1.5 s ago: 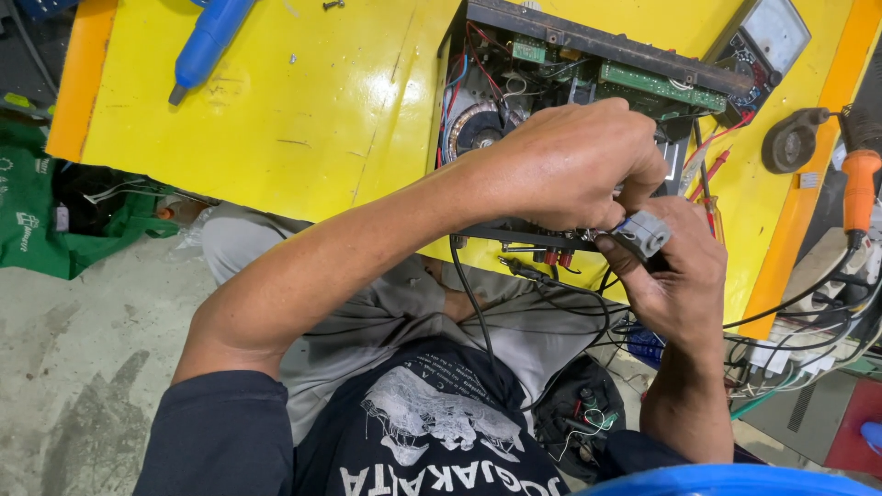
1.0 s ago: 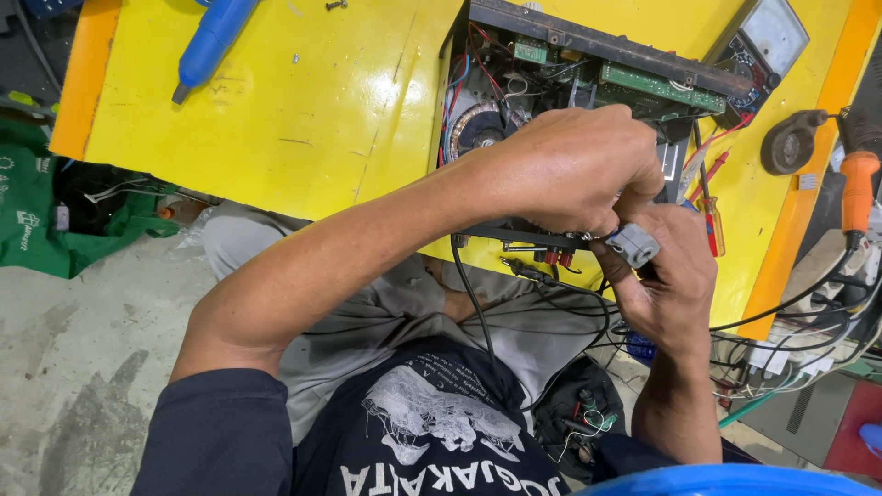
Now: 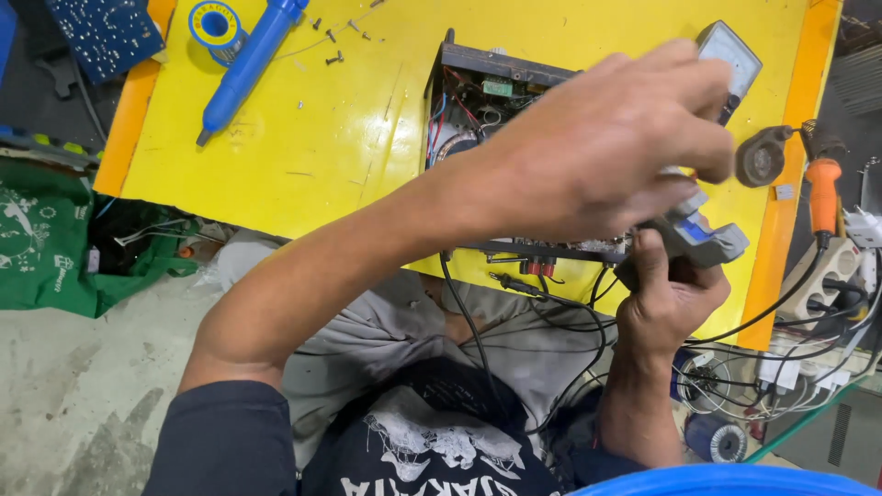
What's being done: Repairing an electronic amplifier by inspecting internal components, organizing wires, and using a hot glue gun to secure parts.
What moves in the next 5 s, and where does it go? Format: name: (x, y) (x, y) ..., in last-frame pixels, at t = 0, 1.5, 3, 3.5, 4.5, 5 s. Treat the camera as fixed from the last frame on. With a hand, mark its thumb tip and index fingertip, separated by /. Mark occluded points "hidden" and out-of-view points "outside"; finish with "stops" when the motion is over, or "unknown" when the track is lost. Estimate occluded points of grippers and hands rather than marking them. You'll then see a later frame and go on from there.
grey hot glue gun with blue trigger: (688, 237) (680, 167) (669, 189) (761, 274) (861, 226) (860, 215)
open black amplifier chassis: (531, 145) (563, 175) (568, 185) (567, 175) stops
left hand: (680, 192)/(692, 179) (525, 186)/(550, 147) (571, 125)/(598, 64) (277, 22)/(241, 28) (251, 202)/(243, 181) (265, 211)/(254, 187)
right hand: (654, 237)/(661, 231) (692, 192)/(677, 174) (690, 212)/(658, 194) (788, 317)/(738, 260) (858, 233)/(846, 225) (832, 228)/(840, 219)

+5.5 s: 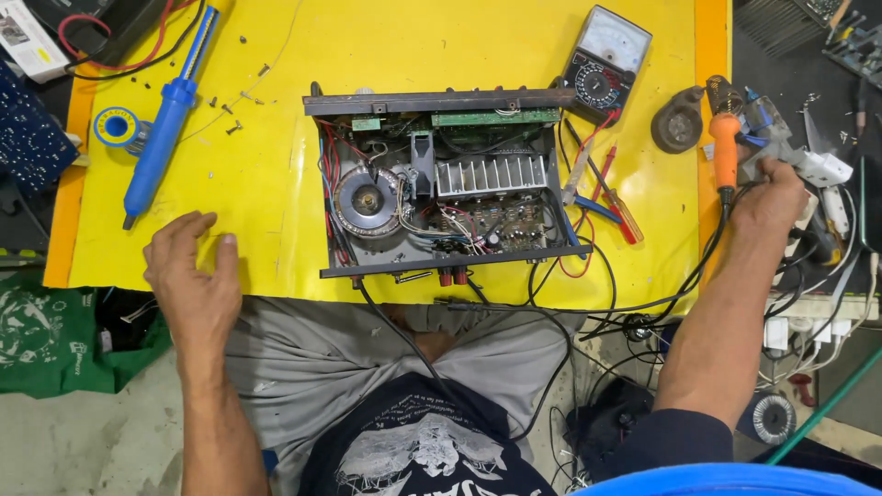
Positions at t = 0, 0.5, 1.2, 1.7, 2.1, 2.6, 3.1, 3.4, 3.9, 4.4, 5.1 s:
left hand: (229, 243)/(214, 220) (272, 202)/(262, 173) (398, 152)/(409, 132) (499, 278)/(472, 291) unknown
right hand: (771, 164)/(769, 153) (824, 173)/(835, 157) (488, 157)/(499, 162) (615, 217)/(596, 228) (718, 196)/(704, 221) (519, 189)/(525, 162) (464, 232)/(461, 213) (464, 232)/(462, 218) (424, 271)/(423, 237) (411, 273)/(414, 236) (410, 270)/(416, 230)

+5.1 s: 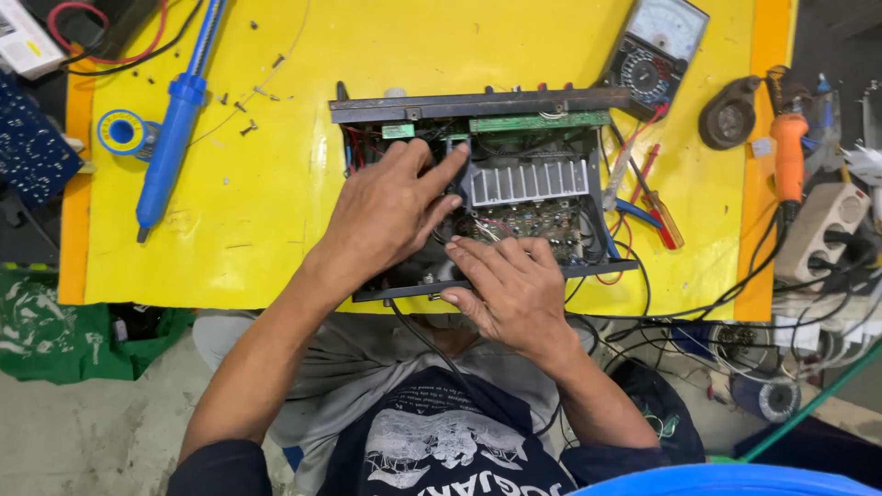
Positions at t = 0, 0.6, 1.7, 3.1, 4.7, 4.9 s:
black power cord with plug: (466, 386) (466, 386) (500, 355) (598, 408) (479, 406) (479, 406)
left hand: (455, 197)/(463, 152) (462, 193)/(470, 146) (487, 414)/(476, 405) (519, 398)/(533, 365) (321, 182)/(316, 132) (326, 171)/(333, 127)
right hand: (440, 294)/(446, 247) outside/(848, 378) (563, 369)/(566, 349) (874, 211)/(881, 222) (714, 220)/(686, 183) (547, 182)/(518, 161)

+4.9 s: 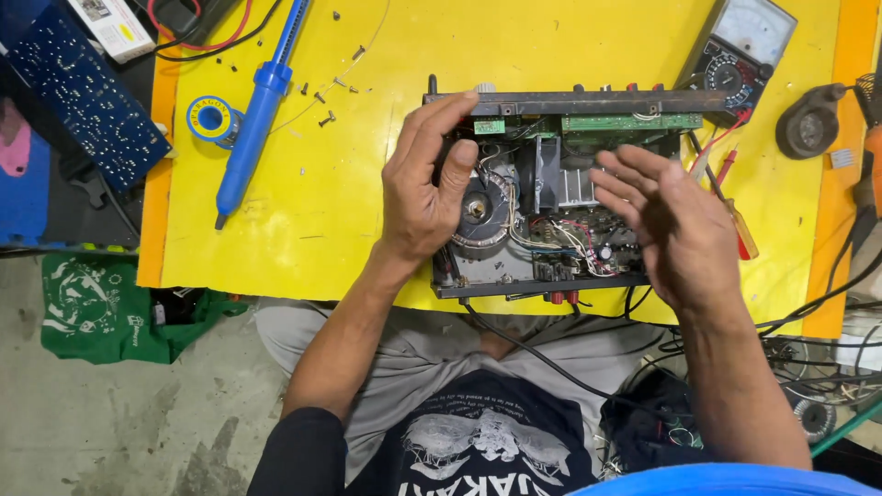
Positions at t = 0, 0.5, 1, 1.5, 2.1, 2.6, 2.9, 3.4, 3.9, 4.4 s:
left hand: (468, 145)/(476, 99) (516, 193)/(526, 176) (499, 204)/(510, 191) (497, 221)/(486, 215) (502, 250)/(497, 255) (196, 305)/(202, 303) (231, 304)/(244, 298) (309, 279)/(308, 277) (245, 329)/(224, 314) (364, 493)/(375, 490)
right hand: (689, 171)/(637, 148) (602, 197)/(586, 166) (603, 183)/(600, 178) (671, 269)/(661, 263) (632, 252)/(629, 254) (589, 188)/(599, 185) (566, 193)/(571, 180) (648, 256)/(645, 275) outside (743, 354)/(719, 351)

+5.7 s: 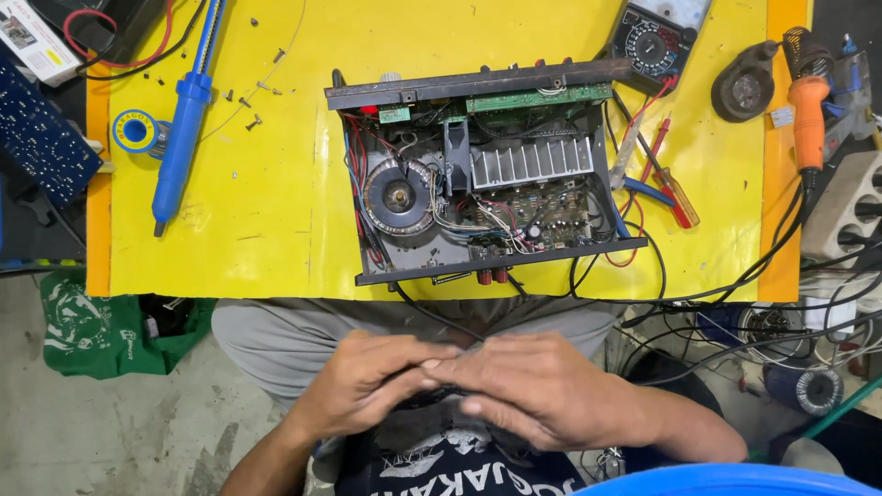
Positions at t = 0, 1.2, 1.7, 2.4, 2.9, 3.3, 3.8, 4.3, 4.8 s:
open black amplifier chassis: (481, 172) (481, 172) (481, 172) (481, 172) (481, 172) (482, 178) (477, 190) (476, 194) (474, 197)
left hand: (429, 380)/(440, 364) (443, 205)/(457, 160) (443, 207)/(459, 160) (450, 225)/(464, 182) (349, 310)/(360, 303) (204, 200)/(111, 123) (344, 89)/(348, 64) (349, 93)/(353, 69) (354, 102)/(354, 78)
right hand: (465, 409)/(437, 365) (491, 336)/(488, 319) (492, 332)/(486, 316) (479, 332)/(491, 330) (463, 341)/(451, 316) (591, 195)/(609, 166) (580, 205)/(597, 168) (577, 211)/(589, 175) (582, 209)/(597, 172)

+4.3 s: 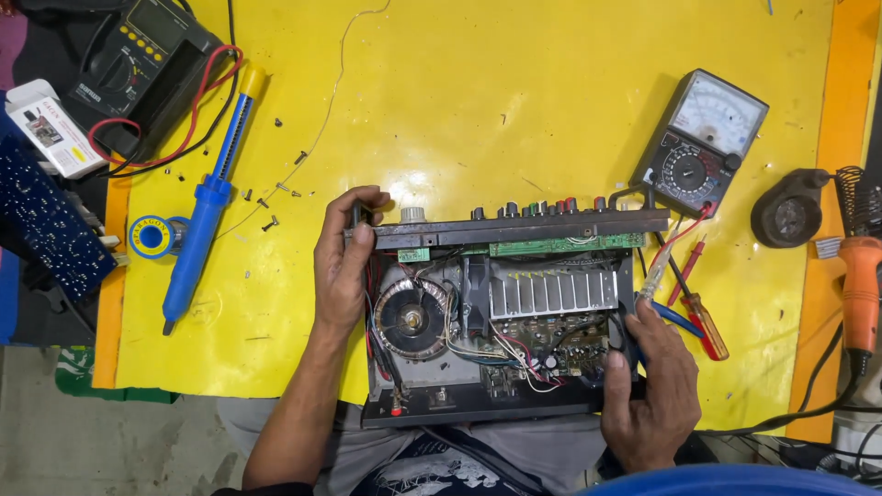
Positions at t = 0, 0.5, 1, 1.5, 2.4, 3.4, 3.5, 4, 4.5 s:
open black amplifier chassis: (502, 320) (499, 323) (503, 312) (503, 297) (506, 306) stops
left hand: (372, 230)/(376, 191) (377, 238)/(378, 197) (353, 253)/(357, 196) (340, 264)/(355, 211) (338, 269)/(356, 218) (339, 266)/(354, 218) (340, 265)/(355, 218) (342, 268)/(355, 222) (338, 279)/(349, 227)
right hand: (613, 358)/(630, 324) (620, 361)/(640, 325) (640, 370)/(661, 325) (611, 392)/(591, 342) (570, 366)/(566, 314) (563, 364)/(567, 316) (562, 364)/(567, 317) (564, 366)/(568, 322) (579, 364)/(584, 337)

